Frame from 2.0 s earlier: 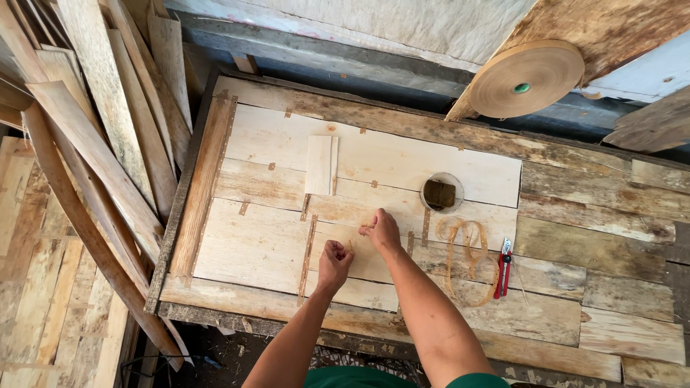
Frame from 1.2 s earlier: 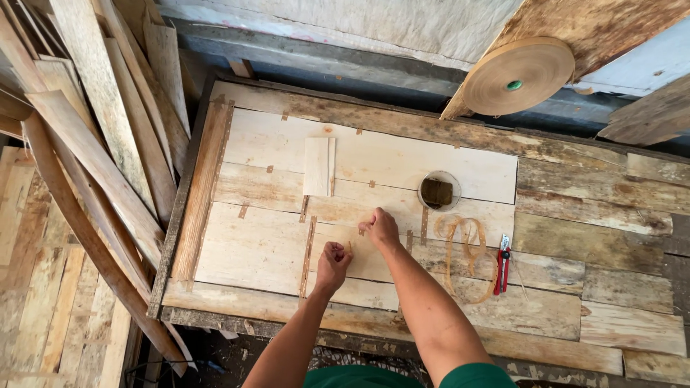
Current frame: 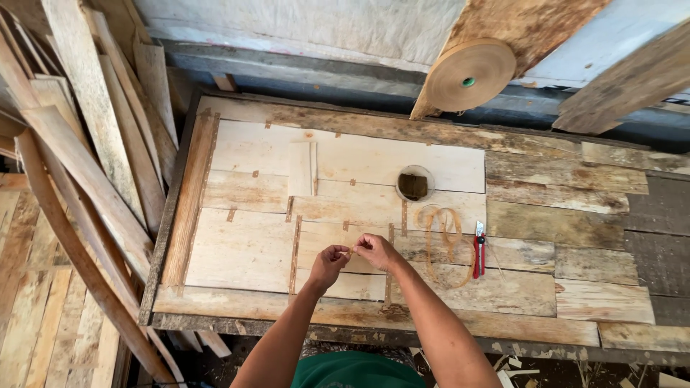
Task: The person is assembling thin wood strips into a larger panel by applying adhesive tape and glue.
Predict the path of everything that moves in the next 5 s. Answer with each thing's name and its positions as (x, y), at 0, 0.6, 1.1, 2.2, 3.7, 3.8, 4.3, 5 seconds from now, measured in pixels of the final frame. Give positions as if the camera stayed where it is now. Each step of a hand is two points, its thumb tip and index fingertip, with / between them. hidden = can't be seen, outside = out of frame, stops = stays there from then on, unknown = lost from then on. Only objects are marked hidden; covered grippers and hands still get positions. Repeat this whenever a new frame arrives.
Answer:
short strip of brown paper tape: (349, 253) (418, 205) (402, 188) (407, 181) (342, 275) stops
left hand: (349, 254)/(349, 252) (384, 227)/(378, 220) (403, 201)/(391, 184) (390, 201)/(386, 192) (341, 281)/(337, 286) stops
right hand: (353, 248)/(357, 250) (412, 206)/(417, 206) (406, 187)/(409, 187) (413, 184)/(416, 182) (346, 271)/(349, 269) stops

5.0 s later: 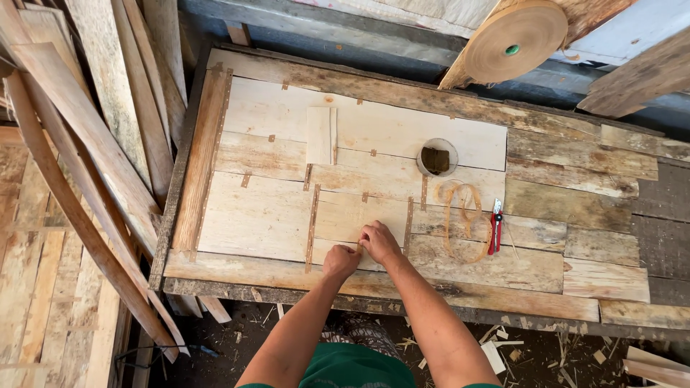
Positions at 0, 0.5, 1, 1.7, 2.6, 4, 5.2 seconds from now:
right hand: (361, 243)/(364, 239) (358, 238)/(369, 232) (359, 239)/(368, 231) (354, 242)/(366, 229) (351, 239)/(361, 227) (352, 237)/(361, 226) (350, 248)/(352, 247)

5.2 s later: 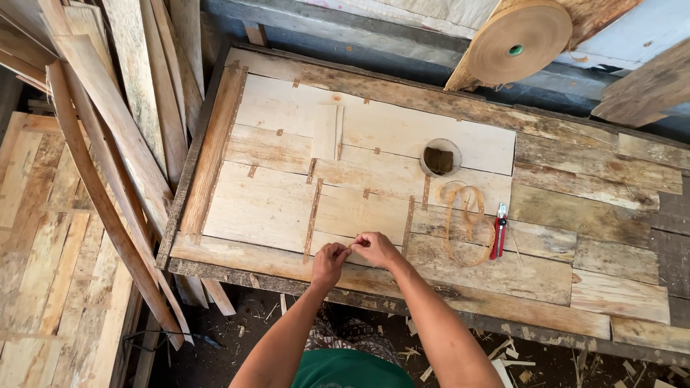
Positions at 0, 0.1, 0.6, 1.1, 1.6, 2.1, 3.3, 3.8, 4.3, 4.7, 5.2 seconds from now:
short strip of brown paper tape: (350, 247) (350, 248) (369, 239) (354, 260) (351, 263) (350, 263) hidden hidden hidden hidden hidden
left hand: (350, 250)/(344, 252) (350, 251)/(345, 253) (345, 247)/(339, 242) (338, 272)/(346, 259) (340, 272)/(347, 260) (336, 273)/(350, 262) (338, 275)/(349, 264) (337, 277)/(349, 266) (339, 275)/(341, 266) stops
right hand: (353, 248)/(355, 247) (352, 249)/(354, 250) (374, 239)/(374, 240) (358, 259)/(362, 260) (353, 262)/(357, 261) (352, 262)/(356, 261) (351, 259)/(361, 256) (348, 258)/(363, 254) (351, 268)/(364, 251) stops

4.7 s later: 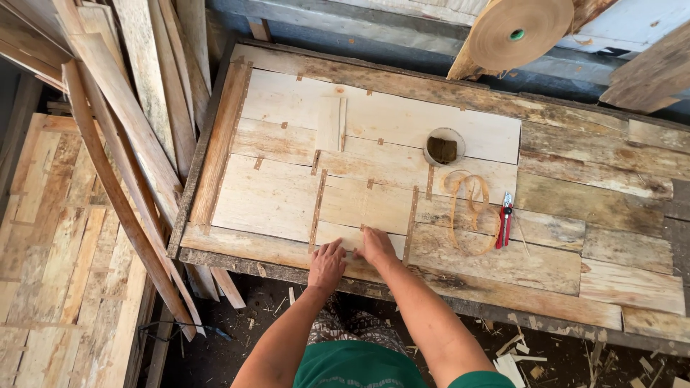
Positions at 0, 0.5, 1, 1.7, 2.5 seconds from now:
left hand: (344, 264)/(343, 256) (344, 266)/(344, 260) (345, 266)/(345, 262) (344, 265)/(344, 257) (345, 273)/(346, 222)
right hand: (355, 256)/(368, 241) (354, 255)/(367, 243) (352, 252)/(365, 231) (357, 252)/(371, 242) (359, 237)/(376, 243)

